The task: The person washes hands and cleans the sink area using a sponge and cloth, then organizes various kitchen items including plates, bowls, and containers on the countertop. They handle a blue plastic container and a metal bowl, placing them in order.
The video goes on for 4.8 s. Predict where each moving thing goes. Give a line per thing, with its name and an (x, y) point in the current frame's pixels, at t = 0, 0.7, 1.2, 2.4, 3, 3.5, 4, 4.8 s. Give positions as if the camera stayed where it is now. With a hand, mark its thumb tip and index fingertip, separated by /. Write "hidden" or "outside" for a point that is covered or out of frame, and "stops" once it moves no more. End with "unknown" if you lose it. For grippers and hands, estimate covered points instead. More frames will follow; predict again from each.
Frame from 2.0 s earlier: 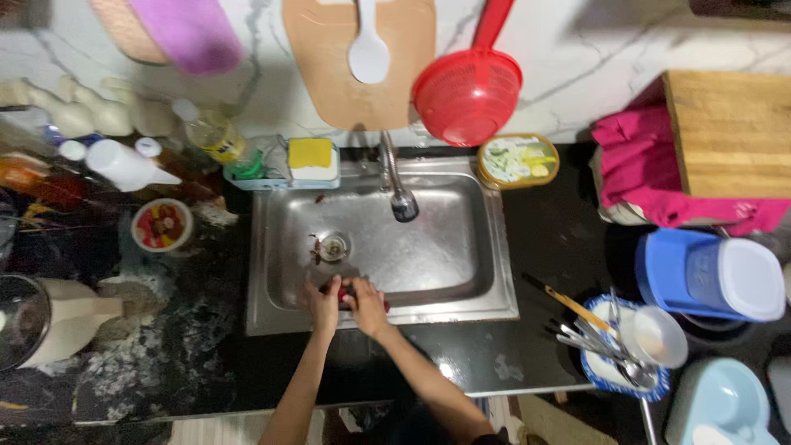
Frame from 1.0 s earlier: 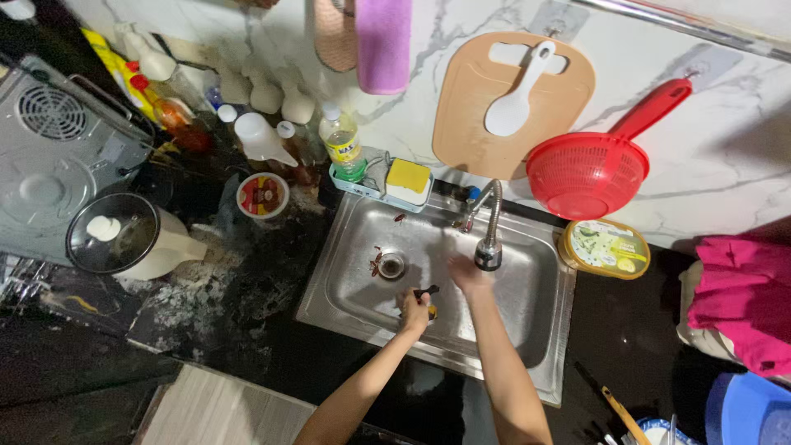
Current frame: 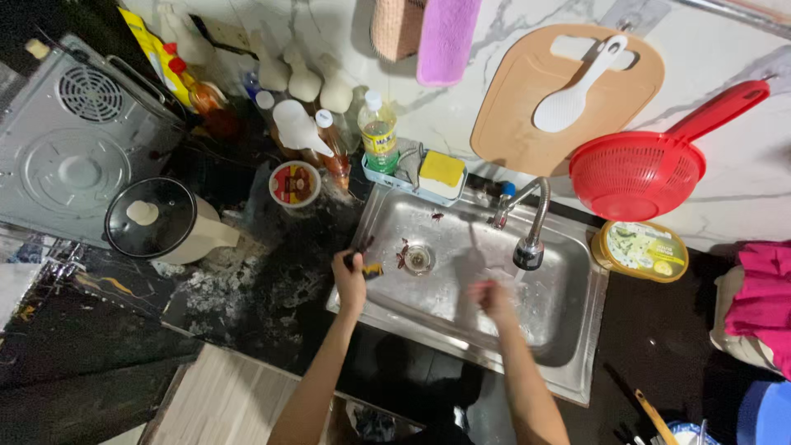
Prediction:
red and black cloth: (362, 262) (438, 268) (497, 295) (483, 290) (498, 309) (498, 295) (479, 292) hidden
left hand: (359, 254)/(351, 254) (450, 266)/(450, 259) (542, 304)/(536, 294) (480, 266)/(487, 276) (514, 284)/(510, 277) (508, 294)/(505, 292) (459, 268)/(469, 282) (491, 316)/(478, 312)
right hand: (490, 273)/(471, 276) (510, 272)/(493, 267) (532, 283)/(507, 282) (543, 257)/(530, 267) (497, 274)/(487, 261) (514, 247)/(499, 249) (502, 275)/(490, 273) (414, 313)/(411, 299)

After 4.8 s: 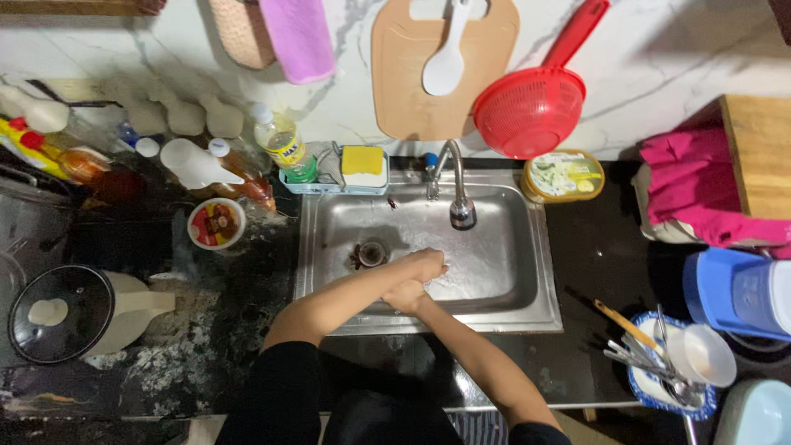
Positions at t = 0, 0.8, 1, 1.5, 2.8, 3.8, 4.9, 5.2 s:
red and black cloth: hidden (491, 235) (548, 188) (544, 183) stops
blue and white patterned plates: (664, 368) (664, 368) (664, 368) (664, 368) (664, 368) (708, 408) (700, 409) (675, 394)
left hand: (448, 269)/(435, 269) (447, 226)/(437, 225) (444, 203)/(441, 201) (422, 196)/(425, 198) (445, 230)/(440, 222) (623, 371)/(638, 359) (682, 345)/(695, 342) (640, 323)/(644, 316)
right hand: (376, 290)/(369, 278) (509, 237)/(520, 227) (542, 208)/(575, 196) (453, 238)/(444, 231) (468, 270)/(469, 257) (723, 421)/(725, 409) (732, 437)/(735, 436) (706, 425)/(718, 414)

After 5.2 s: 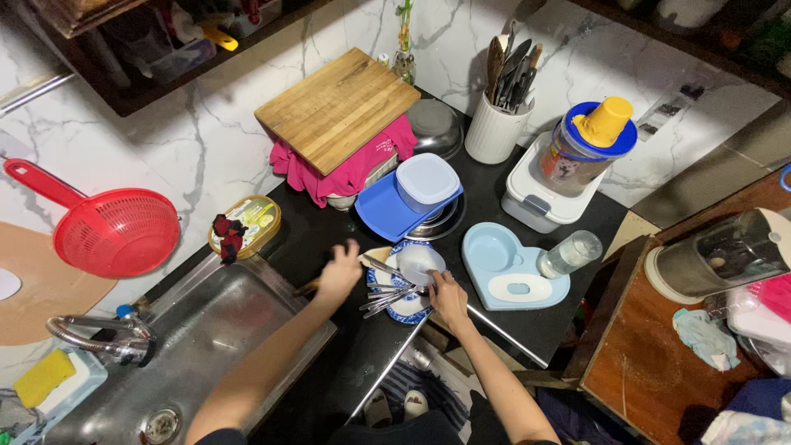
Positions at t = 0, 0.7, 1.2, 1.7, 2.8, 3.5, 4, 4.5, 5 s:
small translucent plastic bowl: (419, 263) (419, 263) (419, 263) (419, 263) (419, 263) (336, 267) (304, 248) (388, 203) (394, 200)
bunch of metal spoons and forks: (392, 294) (392, 294) (392, 294) (392, 294) (409, 287) (343, 316) (266, 346) (308, 270) (396, 224)
wooden-handled spatula: (346, 267) (406, 218) (596, 41) (533, 49) (525, 50) hidden hidden hidden hidden
left hand: (345, 267)/(345, 259) (398, 238)/(397, 232) (456, 203)/(456, 192) (411, 214)/(414, 209) (406, 277)/(397, 266) (338, 325)/(335, 320) (267, 330)/(267, 352) (328, 260)/(334, 274) (415, 222)/(415, 235)
right hand: (430, 285)/(429, 271) (401, 228)/(397, 224) (581, 46)/(584, 41) (530, 57)/(529, 57) (425, 292)/(421, 289) (360, 277)/(354, 269) (336, 262)/(336, 264) (394, 215)/(383, 216) (399, 271)/(399, 269)

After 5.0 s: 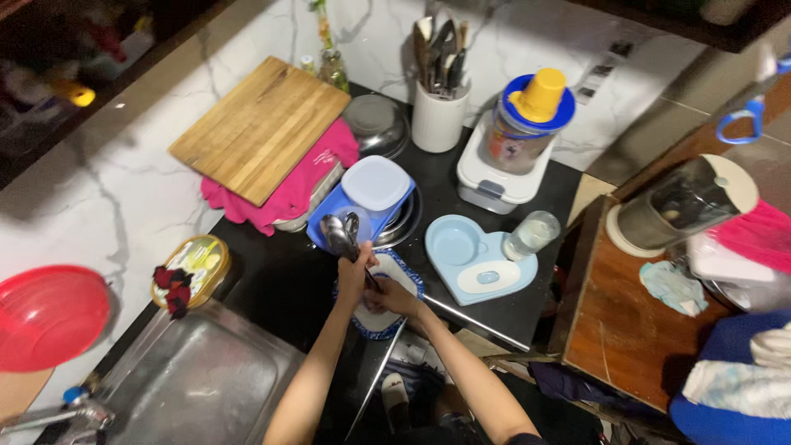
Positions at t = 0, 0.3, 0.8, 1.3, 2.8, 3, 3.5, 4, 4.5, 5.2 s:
bunch of metal spoons and forks: (350, 247) (365, 241) (379, 240) (559, 147) (709, 190) (711, 186) (752, 185) (733, 186) (738, 185) (702, 187)
cream cutlery holder with tinted cover: (680, 208) (680, 208) (680, 208) (669, 210) (653, 207) stops
left hand: (367, 244)/(370, 257) (383, 246)/(386, 243) (383, 244)/(379, 246) (594, 157)/(566, 148) (727, 208)/(715, 175) (716, 203)/(715, 160) (751, 195)/(784, 165) (737, 178)/(730, 166) (733, 171)/(741, 167) (676, 172)/(687, 170)
right hand: (361, 296)/(362, 293) (385, 272)/(391, 289) (438, 294)/(440, 290) (647, 166)/(653, 157) (683, 214)/(682, 212) (699, 220)/(706, 217) (701, 227)/(706, 230) (707, 228)/(710, 230) (688, 224)/(691, 229) (691, 227)/(693, 230)

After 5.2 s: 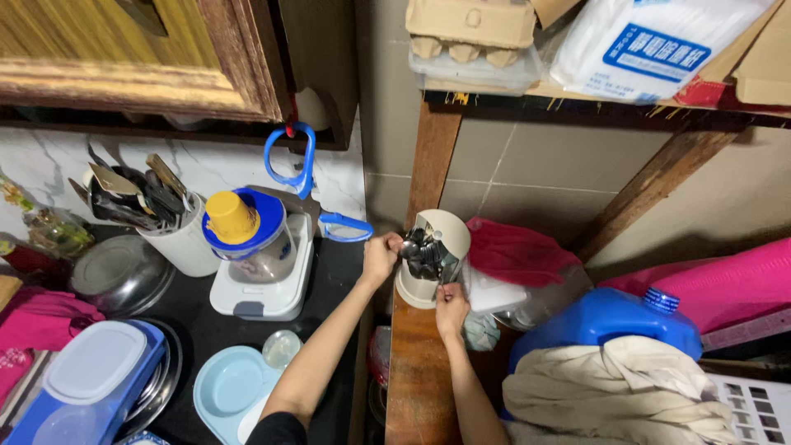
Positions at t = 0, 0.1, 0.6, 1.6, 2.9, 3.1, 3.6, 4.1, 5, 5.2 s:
cream cutlery holder with tinted cover: (433, 260) (433, 260) (435, 259) (445, 263) (433, 277) (447, 275) (443, 267) (441, 265) (422, 292) (422, 292)
left hand: (392, 250)/(400, 245) (405, 259)/(414, 257) (369, 269)/(375, 261) (295, 311)/(303, 304) outside outside outside outside outside outside
right hand: (438, 287)/(442, 289) (427, 287)/(431, 289) (393, 279)/(393, 268) (395, 249)/(400, 251) (409, 243)/(411, 234) (404, 244)/(407, 235) (399, 236)/(405, 226) (393, 231)/(402, 225) (179, 443)/(184, 423) outside

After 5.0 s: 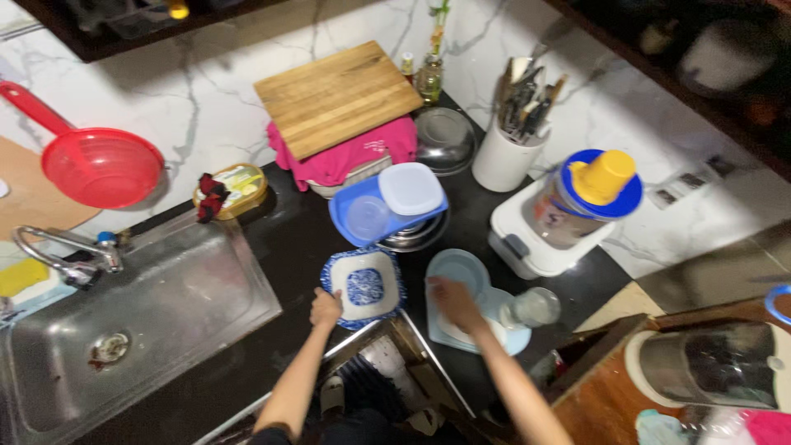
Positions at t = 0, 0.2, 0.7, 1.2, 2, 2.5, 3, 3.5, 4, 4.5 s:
blue and white patterned plates: (363, 287) (368, 290) (254, 288) (206, 326) (203, 290) (245, 282) (445, 367) outside outside outside
left hand: (341, 290)/(321, 293) (341, 293)/(331, 293) (253, 308)/(266, 301) (216, 311)/(223, 302) (238, 301)/(246, 295) (256, 296)/(269, 287) (418, 354)/(422, 344) (483, 372)/(483, 371) (392, 272)/(396, 272) (385, 197)/(382, 198)
right hand: (435, 283)/(440, 272) (389, 293)/(403, 286) (264, 270)/(273, 253) (164, 283)/(162, 268) (196, 289)/(202, 271) (260, 288)/(271, 255) (464, 409)/(471, 398) outside outside outside

